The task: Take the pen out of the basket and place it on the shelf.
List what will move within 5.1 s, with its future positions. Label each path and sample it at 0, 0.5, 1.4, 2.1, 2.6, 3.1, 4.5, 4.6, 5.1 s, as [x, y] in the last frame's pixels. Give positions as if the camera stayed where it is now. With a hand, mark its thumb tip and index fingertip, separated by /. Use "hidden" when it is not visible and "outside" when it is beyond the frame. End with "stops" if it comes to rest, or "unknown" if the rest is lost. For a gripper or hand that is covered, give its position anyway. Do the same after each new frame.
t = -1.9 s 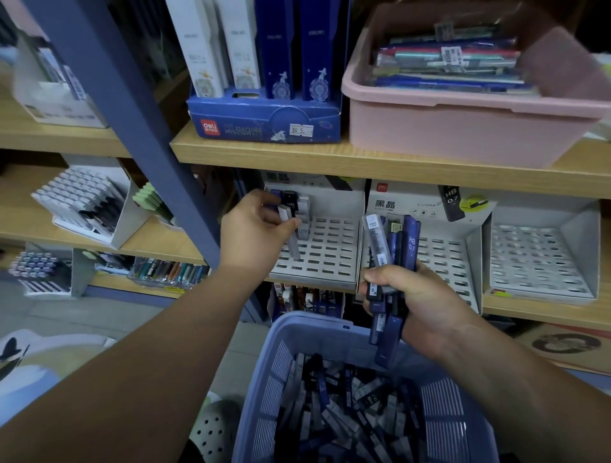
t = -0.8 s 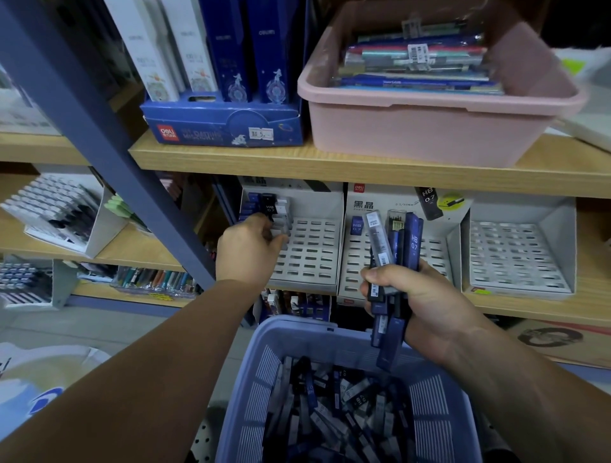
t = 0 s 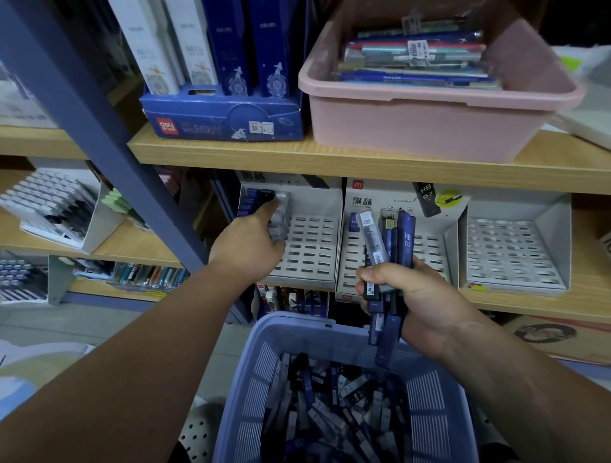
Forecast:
bunch of pencil lead cases: [390, 284] [382, 290] [353, 294] [339, 300] [348, 293] [368, 288] [354, 306] [358, 306] [424, 319]
grey pencil lead case: [373, 242] [365, 245] [316, 261] [287, 262] [262, 237] [271, 238] [275, 241] stops
black pencil lead case: hidden hidden hidden [320, 289] [328, 283] [350, 275] [332, 308] [337, 308] [389, 295]
left hand: [278, 234]/[277, 191] [273, 223]/[272, 229] [305, 239]/[308, 238] [279, 235]/[275, 234] [254, 222]/[240, 218] [268, 226]/[254, 221] [340, 286]/[330, 291] [342, 279]/[334, 284] [377, 275]/[386, 272]
right hand: [357, 275]/[358, 261] [350, 280]/[351, 265] [325, 260]/[315, 262] [303, 294]/[301, 285] [314, 280]/[316, 278] [335, 275]/[335, 277] [311, 305]/[312, 288] [315, 300]/[315, 280] [385, 296]/[380, 281]

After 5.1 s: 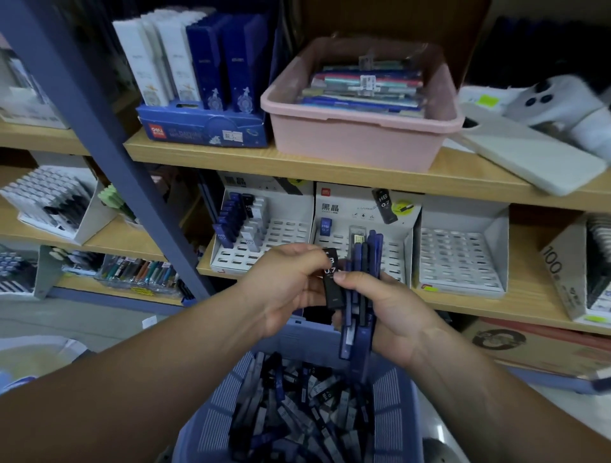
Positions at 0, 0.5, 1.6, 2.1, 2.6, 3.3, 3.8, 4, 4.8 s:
bunch of pencil lead cases: [362, 300] [423, 301] [429, 304] [427, 307] [425, 302] [426, 310] [413, 314] [412, 317] [415, 305]
black pencil lead case: [332, 278] [331, 273] [338, 227] [338, 227] [337, 227] [341, 228] stops
blue pencil lead case: hidden hidden hidden hidden hidden hidden [377, 293] [376, 296] [324, 232]
left hand: [328, 265]/[337, 262] [327, 268]/[323, 257] [337, 219]/[339, 213] [333, 218]/[336, 213] [324, 226]/[334, 222] [412, 310]/[410, 274] [378, 310]/[378, 267] [368, 303]/[371, 264] [324, 224]/[331, 216]
right hand: [330, 279]/[328, 269] [389, 277]/[393, 269] [396, 283]/[401, 278] [392, 287]/[398, 282] [395, 279]/[394, 268] [395, 277]/[398, 276] [382, 287]/[374, 281] [380, 296]/[384, 281] [382, 285]/[385, 273]

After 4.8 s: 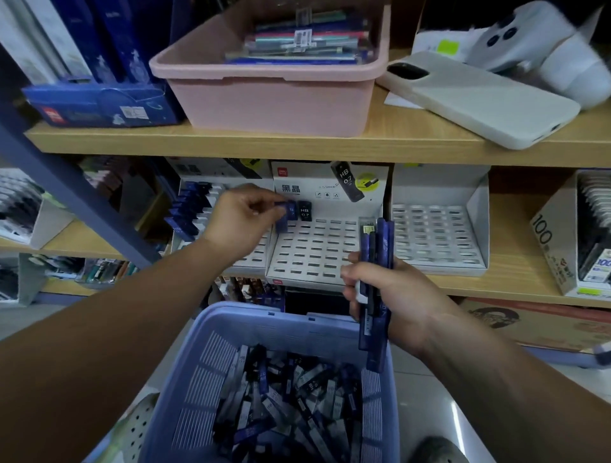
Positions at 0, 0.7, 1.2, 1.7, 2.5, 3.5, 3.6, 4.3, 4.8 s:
bunch of pencil lead cases: [375, 291] [379, 288] [377, 289] [376, 290] [371, 302] [376, 296] [375, 296] [374, 295] [358, 320]
clear lead case with white cap: hidden hidden hidden hidden [350, 256] [359, 249] [360, 250] [356, 249] [324, 269]
blue pencil lead case: hidden hidden hidden hidden [370, 262] [381, 253] [380, 254] [376, 252] [348, 268]
left hand: [280, 208]/[285, 199] [282, 204]/[286, 196] [278, 199]/[281, 192] [280, 216]/[286, 208] [351, 262]/[348, 265] [271, 211]/[272, 207] [273, 212]/[275, 209] [286, 221]/[285, 216] [311, 253]/[311, 250]
right hand: [337, 271]/[343, 257] [343, 269]/[345, 256] [341, 272]/[346, 257] [338, 272]/[343, 258] [322, 295]/[330, 277] [337, 281]/[339, 266] [337, 280]/[339, 265] [335, 282]/[336, 266] [312, 309]/[315, 296]

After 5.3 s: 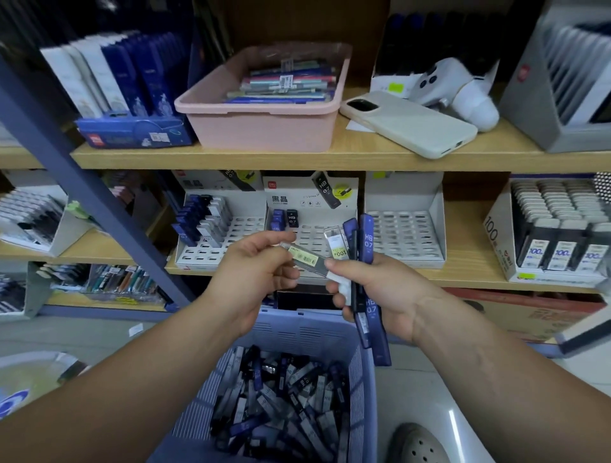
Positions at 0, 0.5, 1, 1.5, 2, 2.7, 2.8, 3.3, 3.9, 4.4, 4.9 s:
bunch of pencil lead cases: [364, 288] [368, 284] [379, 280] [435, 281] [458, 282] [455, 283] [456, 284] [455, 282] stops
clear lead case with white cap: [308, 260] [306, 270] [334, 268] [351, 241] [383, 216] [376, 214] stops
clear lead case with white cap: [339, 258] [347, 254] [356, 249] [415, 256] [438, 254] [436, 255] [436, 255] [435, 253] [430, 254] [416, 247] [395, 268]
blue pencil lead case: [367, 246] [374, 243] [382, 239] [443, 245] [468, 246] stops
left hand: [288, 255]/[297, 238] [290, 294]/[287, 270] [349, 278]/[351, 250] [355, 234]/[348, 240] [383, 211]/[378, 212] [373, 208]/[373, 206] [371, 204]/[371, 204] [374, 206]/[375, 197] [402, 205]/[393, 198] [402, 228]/[404, 223] [385, 270]/[401, 257]
right hand: [320, 262]/[321, 264] [330, 257]/[331, 260] [338, 258]/[339, 259] [397, 258]/[398, 258] [421, 255]/[423, 255] [418, 258]/[421, 259] [418, 258]/[421, 258] [418, 257]/[420, 256] [416, 261]/[415, 256] [420, 248]/[418, 253] [415, 251]/[418, 256]

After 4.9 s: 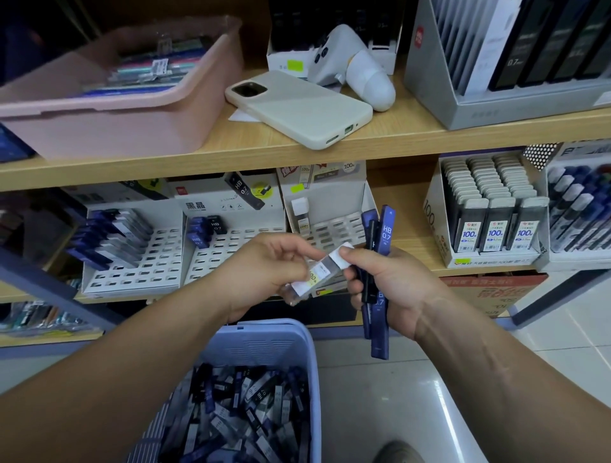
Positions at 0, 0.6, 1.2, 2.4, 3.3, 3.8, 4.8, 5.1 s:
bunch of pencil lead cases: [376, 281] [383, 279] [384, 278] [337, 301] [128, 372] [140, 311] [198, 293] [227, 297]
clear lead case with white cap: [318, 274] [318, 232] [317, 210] stops
blue pencil lead case: hidden hidden hidden [313, 251] [121, 299] [57, 256] [180, 236] [196, 240]
blue pencil lead case: [386, 239] [391, 237] [392, 236] [329, 250] [111, 304] [129, 263] [193, 248] [222, 250]
left hand: [306, 278]/[322, 261] [305, 221]/[306, 209] [313, 198]/[315, 193] [305, 237]/[314, 234] [96, 289]/[99, 282] [30, 252]/[22, 247] [162, 228]/[163, 224] [180, 232]/[185, 223]
right hand: [336, 253]/[339, 258] [343, 241]/[344, 251] [344, 240]/[347, 246] [290, 288]/[288, 283] [72, 365]/[60, 358] [100, 305]/[91, 301] [164, 286]/[156, 281] [193, 288]/[184, 283]

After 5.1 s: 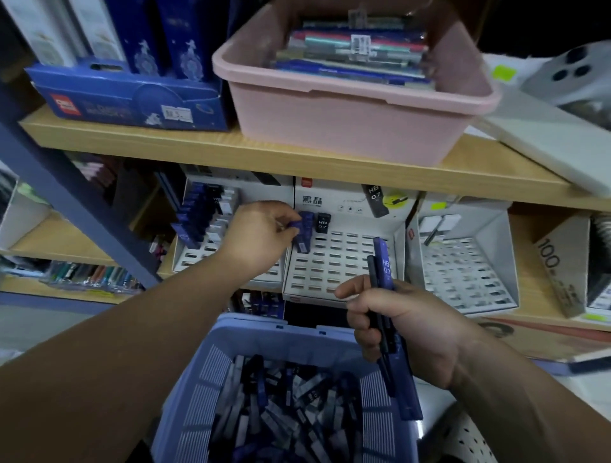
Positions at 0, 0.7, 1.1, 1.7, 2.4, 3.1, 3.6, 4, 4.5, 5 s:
bunch of pencil lead cases: [391, 327] [390, 325] [391, 326] [393, 327] [363, 330] [270, 355] [269, 318] [289, 315] [299, 315] [311, 313]
blue pencil lead case: [384, 270] [384, 268] [384, 269] [386, 270] [346, 275] [227, 278] [152, 241] [167, 239] [174, 242] [181, 242]
left hand: [293, 227]/[299, 218] [296, 234]/[295, 223] [293, 226]/[297, 220] [297, 232]/[304, 230] [337, 259]/[336, 255] [224, 263]/[227, 266] [136, 226]/[132, 219] [155, 232]/[158, 228] [162, 236]/[172, 229] [173, 229]/[181, 218]
right hand: [344, 306]/[332, 297] [344, 305]/[333, 295] [347, 306]/[334, 295] [348, 306]/[335, 295] [311, 311]/[317, 308] [200, 308]/[223, 322] [235, 257]/[229, 285] [258, 254]/[251, 276] [267, 253]/[259, 274] [285, 254]/[272, 275]

